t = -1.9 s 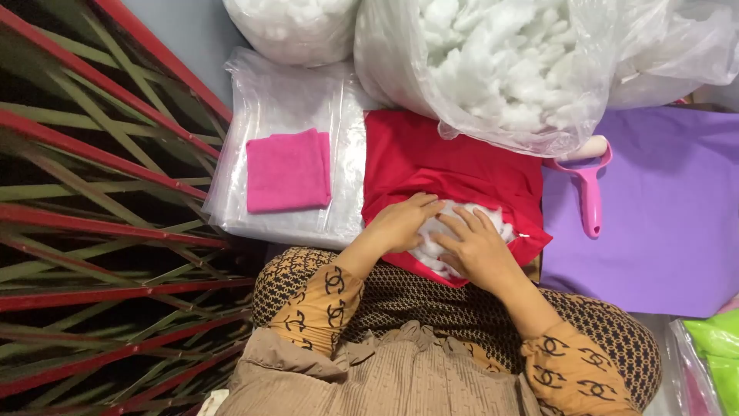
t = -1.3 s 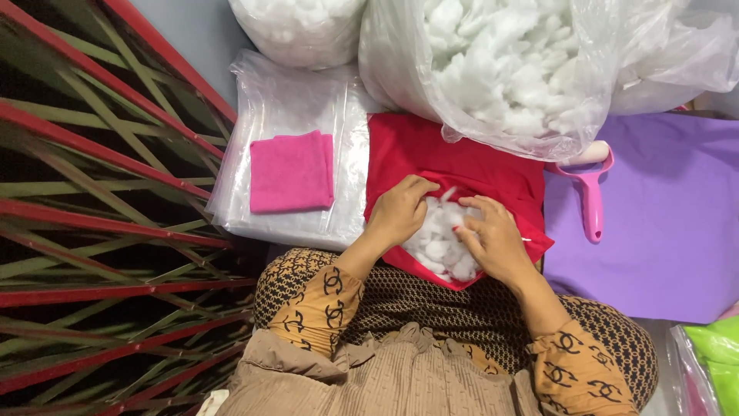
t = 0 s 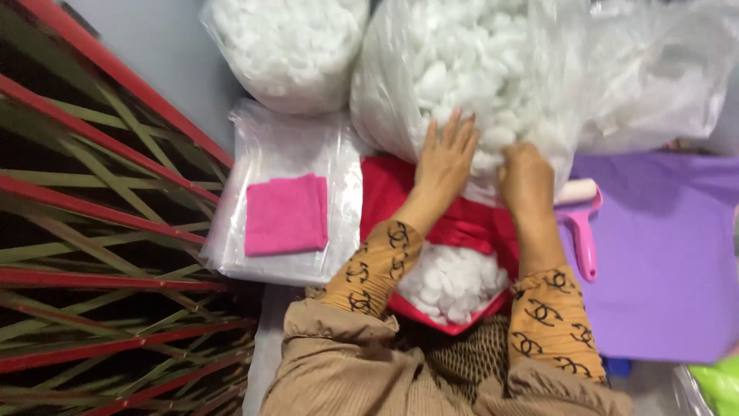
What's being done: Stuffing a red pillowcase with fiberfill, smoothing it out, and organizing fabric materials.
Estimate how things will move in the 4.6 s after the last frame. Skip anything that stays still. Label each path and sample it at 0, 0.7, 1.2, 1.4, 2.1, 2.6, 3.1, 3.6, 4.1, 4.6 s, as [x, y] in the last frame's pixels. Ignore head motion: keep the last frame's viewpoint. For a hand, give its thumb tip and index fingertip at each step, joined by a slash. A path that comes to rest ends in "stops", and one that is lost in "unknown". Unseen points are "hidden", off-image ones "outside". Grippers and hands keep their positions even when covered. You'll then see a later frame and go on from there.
handful of white fiberfill: hidden [499, 161] [548, 158] [602, 176] [443, 268] hidden hidden hidden hidden hidden
left hand: [467, 151]/[477, 131] [474, 209]/[472, 175] [486, 152]/[490, 139] [479, 165]/[485, 135] [444, 293]/[449, 241] [415, 250]/[418, 239] [420, 259]/[423, 239] [438, 253]/[442, 247] [427, 261]/[432, 246] [412, 255]/[417, 251]
right hand: [505, 168]/[504, 155] [512, 168]/[515, 163] [540, 174]/[550, 153] [566, 191]/[574, 170] [458, 276]/[452, 261] [477, 251]/[476, 234] [458, 276]/[449, 241] [445, 270]/[444, 237] [450, 272]/[452, 231] [465, 268]/[460, 252]

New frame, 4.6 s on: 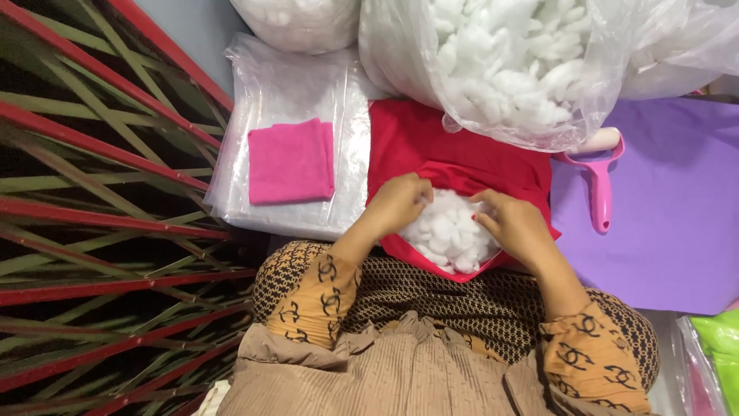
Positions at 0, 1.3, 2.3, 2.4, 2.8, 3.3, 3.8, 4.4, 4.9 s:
red pillowcase: [460, 173] [461, 176] [462, 185] [462, 188] [459, 197] [480, 175] [479, 171] [467, 179] [460, 183]
left hand: [423, 205]/[428, 200] [439, 231]/[443, 196] [383, 214]/[381, 183] [381, 216]/[377, 192] [378, 215]/[382, 199] [365, 175]/[371, 169] [371, 170]/[374, 164] [360, 189]/[364, 184] [363, 205]/[366, 202]
right hand: [477, 218]/[472, 202] [445, 251]/[448, 209] [541, 247]/[545, 206] [543, 249]/[538, 217] [564, 232]/[560, 215] [622, 207]/[621, 186] [624, 205]/[620, 187] [599, 221]/[593, 207] [580, 221]/[579, 206]

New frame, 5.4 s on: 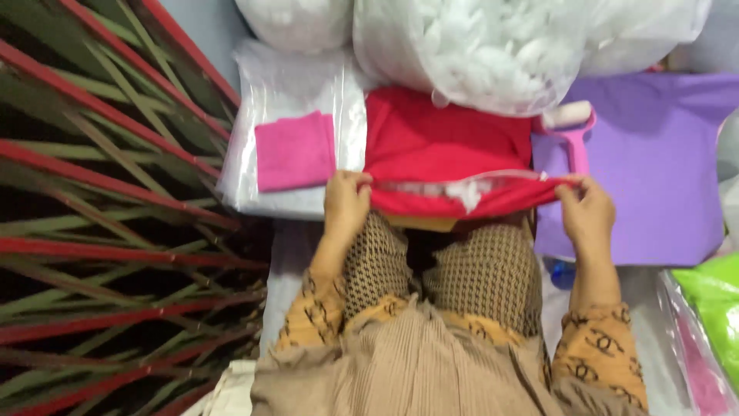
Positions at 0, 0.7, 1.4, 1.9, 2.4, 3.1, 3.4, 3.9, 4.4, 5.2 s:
red pillowcase: [453, 156] [451, 158] [452, 150] [449, 150] [451, 152] [448, 155] [451, 157] [449, 156] [457, 155] [447, 174]
left hand: [363, 187]/[371, 179] [428, 211]/[433, 191] [436, 199]/[440, 177] [429, 201]/[437, 167] [436, 188]/[433, 183] [489, 223]/[493, 207] [503, 211]/[502, 200] [502, 212]/[500, 215] [475, 196]/[478, 188] [437, 203]/[425, 173]
right hand: [561, 189]/[560, 181] [461, 221]/[454, 210] [467, 193]/[464, 184] [445, 197]/[444, 173] [481, 184]/[479, 171] [525, 213]/[526, 201] [527, 210]/[529, 203] [523, 215]/[525, 205] [567, 202]/[570, 196] [470, 183]/[479, 166]

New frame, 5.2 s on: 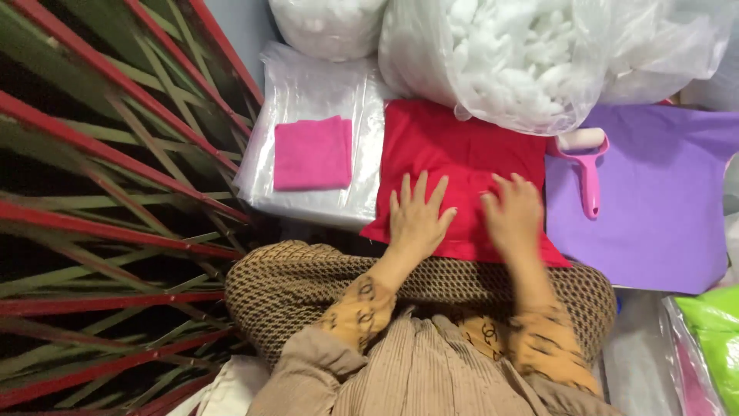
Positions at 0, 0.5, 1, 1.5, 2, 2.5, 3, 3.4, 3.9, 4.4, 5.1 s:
red pillowcase: [464, 183] [464, 182] [463, 184] [459, 188] [462, 186] [481, 171] [498, 282] [474, 196] [458, 194] [460, 197] [479, 191]
left hand: [453, 209]/[443, 179] [457, 164]/[447, 134] [446, 145]/[432, 121] [448, 187]/[437, 155] [442, 272]/[452, 218] [438, 195]/[443, 190] [425, 213]/[432, 214] [452, 157]/[445, 120] [450, 182]/[441, 157] [463, 170]/[457, 141] [444, 171]/[444, 150]
right hand: [486, 193]/[496, 177] [467, 166]/[483, 145] [466, 161]/[484, 140] [464, 184]/[476, 159] [450, 259]/[466, 219] [526, 204]/[510, 181] [591, 247]/[590, 244] [514, 158]/[517, 147] [469, 180]/[481, 160] [468, 168]/[484, 147] [521, 183]/[557, 121]

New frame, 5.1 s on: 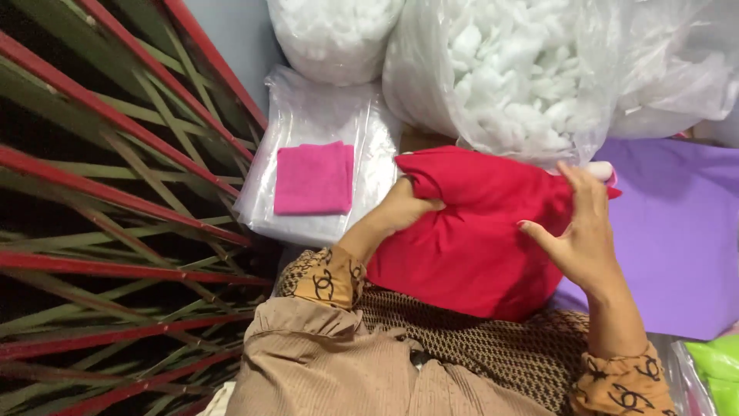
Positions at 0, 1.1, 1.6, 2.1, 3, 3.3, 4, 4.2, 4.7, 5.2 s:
red pillowcase: [479, 229] [491, 234] [487, 233] [489, 238] [485, 242] [485, 219] [459, 239] [455, 237] [467, 220] [452, 223]
left hand: [444, 206]/[444, 183] [479, 204]/[485, 202] [480, 189]/[478, 179] [485, 194]/[486, 193] [490, 200]/[475, 185] [436, 158]/[401, 119] [477, 216]/[466, 201] [479, 207]/[480, 181] [462, 180]/[450, 145] [440, 236]/[427, 209]
right hand: [522, 225]/[560, 165] [517, 217]/[528, 152] [508, 184]/[509, 192] [513, 180]/[508, 184] [486, 232]/[501, 173] [566, 218]/[558, 196] [498, 208]/[502, 201] [503, 205]/[502, 218] [528, 186]/[557, 163] [470, 237]/[479, 214]

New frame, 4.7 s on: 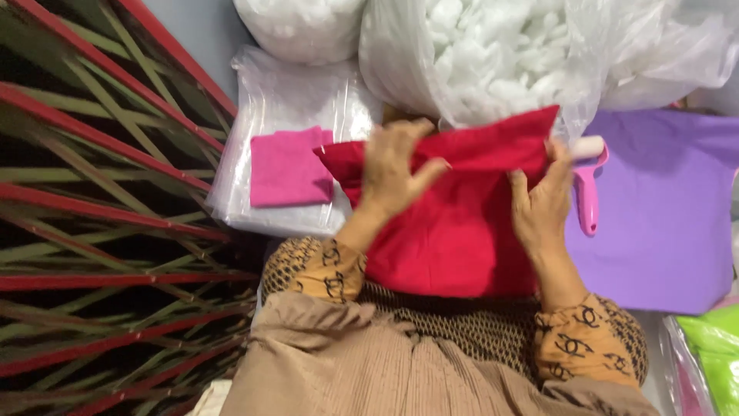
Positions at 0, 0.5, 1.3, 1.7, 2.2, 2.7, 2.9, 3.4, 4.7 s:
red pillowcase: [453, 208] [439, 209] [438, 209] [435, 221] [471, 332] [436, 231] [435, 214] [435, 210] [453, 235]
left hand: [447, 165]/[433, 127] [426, 223]/[413, 195] [383, 238]/[346, 213] [401, 261]/[397, 251] [363, 290]/[350, 286] [366, 188]/[351, 169] [408, 242]/[396, 211] [434, 187]/[422, 162] [374, 217]/[345, 192]
right hand: [517, 169]/[548, 143] [458, 222]/[467, 198] [452, 309]/[444, 256] [506, 272]/[496, 234] [615, 372]/[604, 333] [514, 195]/[500, 176] [440, 228]/[448, 201] [443, 185]/[452, 161] [509, 247]/[531, 222]

